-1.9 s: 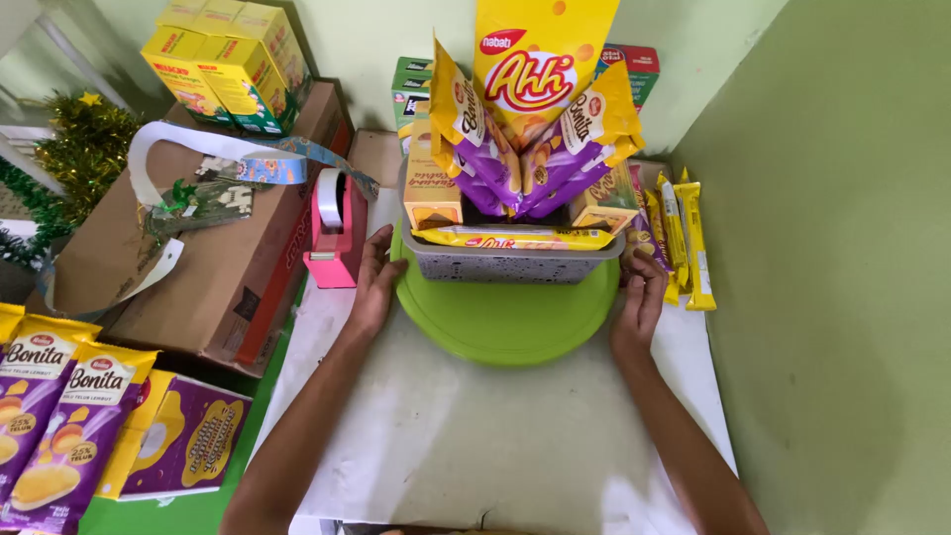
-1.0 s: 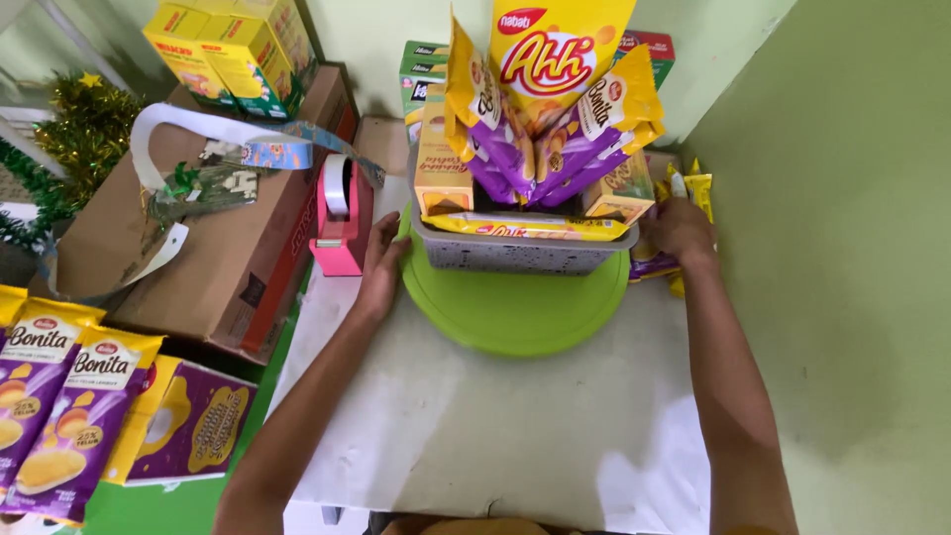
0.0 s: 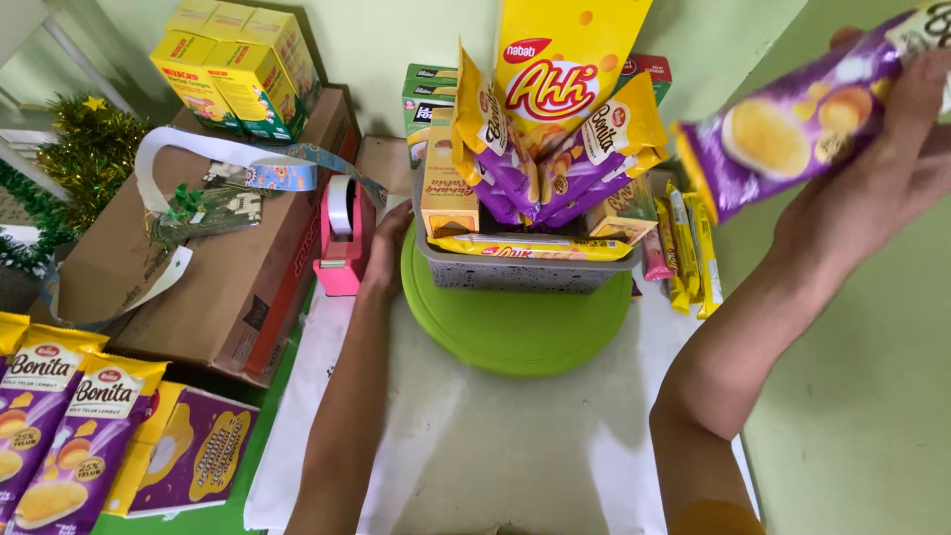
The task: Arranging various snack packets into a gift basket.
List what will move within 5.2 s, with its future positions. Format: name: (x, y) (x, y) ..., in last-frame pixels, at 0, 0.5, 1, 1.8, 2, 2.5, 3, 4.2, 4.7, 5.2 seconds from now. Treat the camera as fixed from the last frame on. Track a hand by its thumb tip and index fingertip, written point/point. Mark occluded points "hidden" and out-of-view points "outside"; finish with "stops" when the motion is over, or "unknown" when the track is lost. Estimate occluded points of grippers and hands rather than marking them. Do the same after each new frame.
purple and yellow Bonita snack packet: (825, 111) (683, 219) (640, 238) (587, 248) (582, 239) (524, 342) (543, 359) (543, 352) (539, 339) (534, 337)
left hand: (412, 207)/(431, 197) (324, 196)/(329, 203) (531, 280)/(548, 255) (482, 254)/(495, 271) (478, 226)/(500, 210) (564, 369)/(587, 309) (563, 345)/(586, 338) (569, 336)/(589, 330) (560, 313)/(573, 304) (563, 321)/(570, 311)
right hand: (921, 70)/(901, 45) (716, 189)/(762, 151) (699, 234)/(714, 212) (710, 214)/(647, 250) (704, 222)/(643, 248) (542, 317)/(546, 330) (565, 332)/(576, 331) (581, 308)/(574, 321) (559, 278)/(548, 291) (557, 286)/(544, 292)

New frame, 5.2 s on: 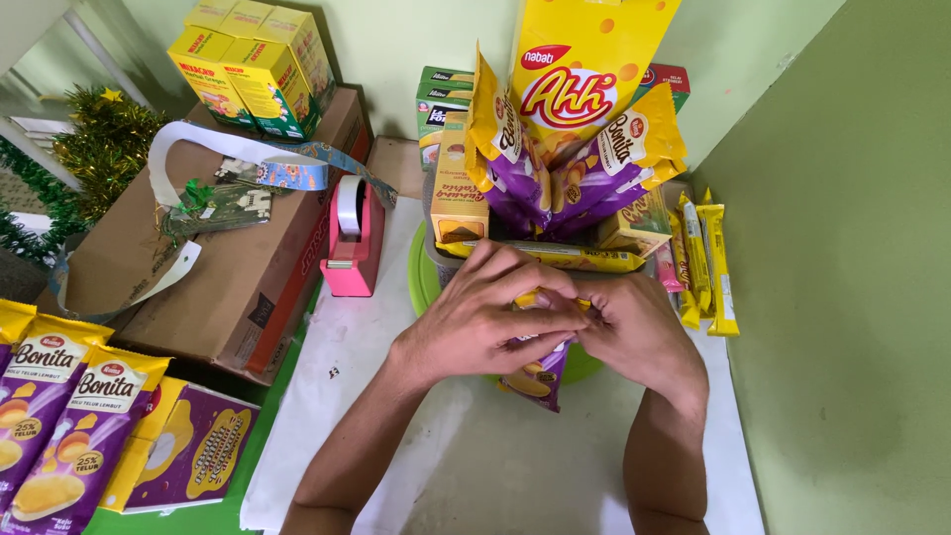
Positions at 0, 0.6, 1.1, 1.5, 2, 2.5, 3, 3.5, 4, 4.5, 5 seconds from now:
purple and yellow Bonita snack packet: (541, 354) (539, 352) (542, 343) (537, 349) (537, 345) (541, 345) (539, 342) (540, 346) (565, 322) (584, 286) (603, 285)
left hand: (572, 338)/(579, 329) (572, 337)/(589, 331) (572, 340)/(586, 328) (578, 336)/(587, 324) (582, 337)/(583, 324) (583, 347)/(597, 334) (578, 353)/(598, 334) (578, 330)/(590, 323) (527, 289)/(542, 272) (542, 339)/(561, 285) (534, 332)/(548, 305)
right hand: (566, 300)/(553, 306) (573, 315)/(578, 319) (572, 287)/(562, 298) (569, 297)/(549, 282) (554, 310)/(548, 301) (547, 311)/(561, 321) (567, 302)/(561, 298) (565, 303)/(548, 290) (603, 278)/(585, 282) (687, 237)/(659, 290) (706, 226)/(661, 271)

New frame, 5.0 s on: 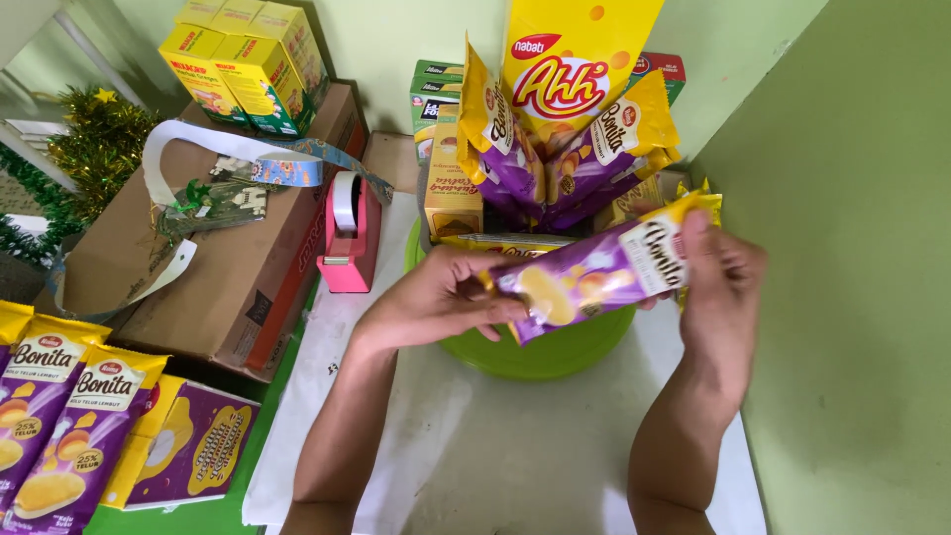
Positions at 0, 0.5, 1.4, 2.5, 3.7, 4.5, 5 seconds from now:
purple and yellow Bonita snack packet: (597, 272) (621, 245) (627, 238) (594, 243) (591, 237) (667, 61) (634, 82)
left hand: (529, 321)/(543, 294) (521, 272)/(512, 276) (523, 261)/(517, 261) (483, 222)/(501, 261) (466, 219)/(469, 236) (394, 208)/(431, 234) (392, 206)/(438, 241)
right hand: (699, 210)/(655, 257) (742, 203)/(672, 198) (744, 198)/(675, 199) (713, 195)/(651, 235) (710, 204)/(646, 244) outside/(775, 26) outside/(723, 32)

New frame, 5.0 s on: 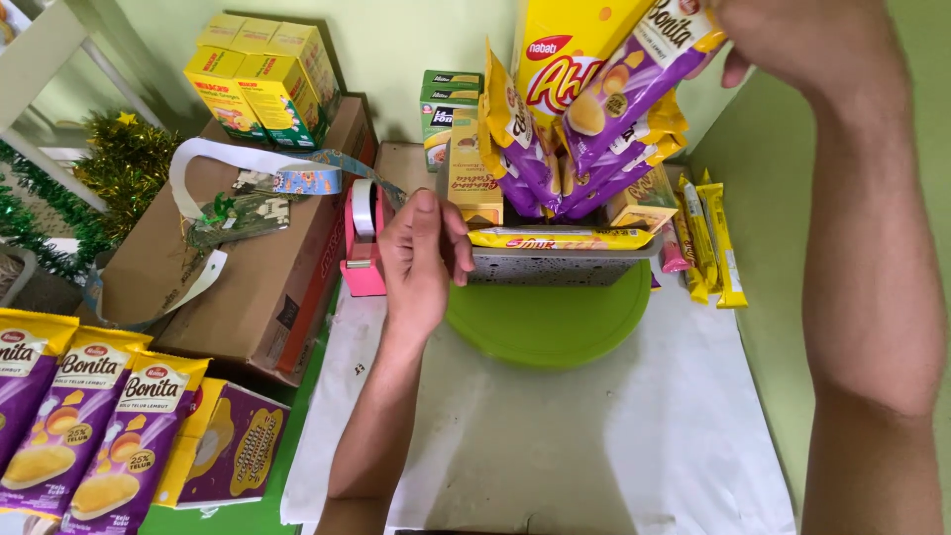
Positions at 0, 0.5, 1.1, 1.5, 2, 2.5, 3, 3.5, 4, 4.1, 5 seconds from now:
purple and yellow Bonita snack packet: (636, 74) (622, 91) (617, 96) (616, 98) (613, 99) (614, 99) (624, 91) stops
left hand: (420, 199)/(463, 230) (425, 199)/(461, 230) (430, 197)/(464, 228) (429, 195)/(462, 229) (431, 195)/(462, 227) (429, 193)/(460, 227) (419, 182)/(427, 177) (404, 162)/(408, 160) (416, 171)/(423, 159) stops
right hand: outside/(717, 23) outside/(689, 35) (687, 7)/(682, 58) outside/(682, 61) outside/(700, 63) (653, 19)/(655, 5) (746, 21)/outside (743, 131)/(700, 117) (693, 133)/(754, 30) (666, 118)/outside (649, 93)/(675, 16)

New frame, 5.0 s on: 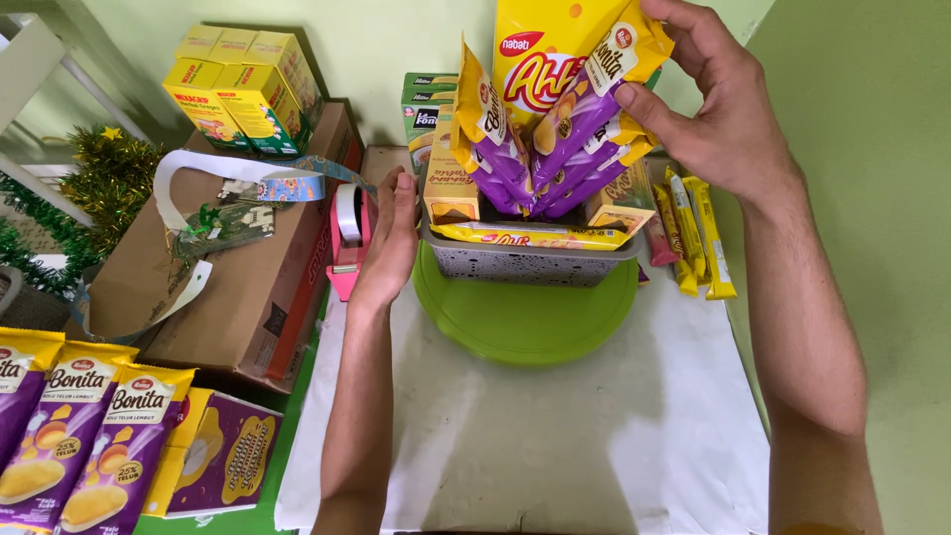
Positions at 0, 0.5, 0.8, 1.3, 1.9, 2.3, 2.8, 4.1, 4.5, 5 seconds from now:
purple and yellow Bonita snack packet: (642, 272) (642, 272) (642, 272) (642, 272) (642, 272) (642, 272) (648, 265) (797, 112) (474, 220) (427, 214)
left hand: (400, 178)/(399, 166) (404, 176)/(401, 166) (406, 178)/(401, 167) (407, 177)/(401, 167) (405, 177)/(402, 167) (403, 172)/(396, 170) (399, 174)/(401, 164) (363, 204)/(380, 187) (497, 276)/(466, 212) (377, 215)/(380, 139)
right hand: (619, 91)/(638, 13) (620, 94)/(651, 23) (616, 67)/(659, 33) (623, 62)/(648, 38) (740, 54)/(771, 18) (658, 208)/(653, 204) (639, 251)/(637, 250) (793, 171)/(799, 173) (490, 294)/(509, 279) (534, 256)/(558, 180)

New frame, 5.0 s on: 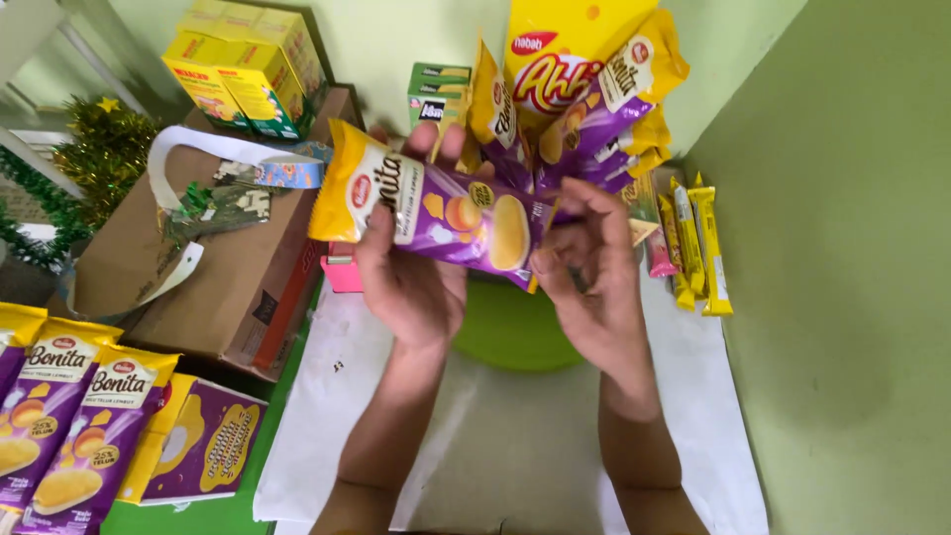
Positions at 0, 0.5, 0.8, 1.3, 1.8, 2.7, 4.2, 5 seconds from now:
purple and yellow Bonita snack packet: (434, 211) (559, 199) (566, 279) (542, 291) (580, 254) (602, 254) (556, 367) (545, 378)
left hand: (380, 207)/(389, 128) (452, 182)/(460, 130) (461, 205)/(489, 195) (464, 198)/(466, 253) (443, 195)/(462, 251) (503, 221)/(508, 210) (554, 282)/(574, 242) (547, 297)/(564, 234)
right hand: (538, 259)/(568, 183) (629, 240)/(635, 179) (634, 252)/(643, 188) (619, 254)/(631, 201) (627, 252)/(638, 200) (649, 262)/(660, 206) (590, 250)/(579, 221) (579, 277)/(598, 207)

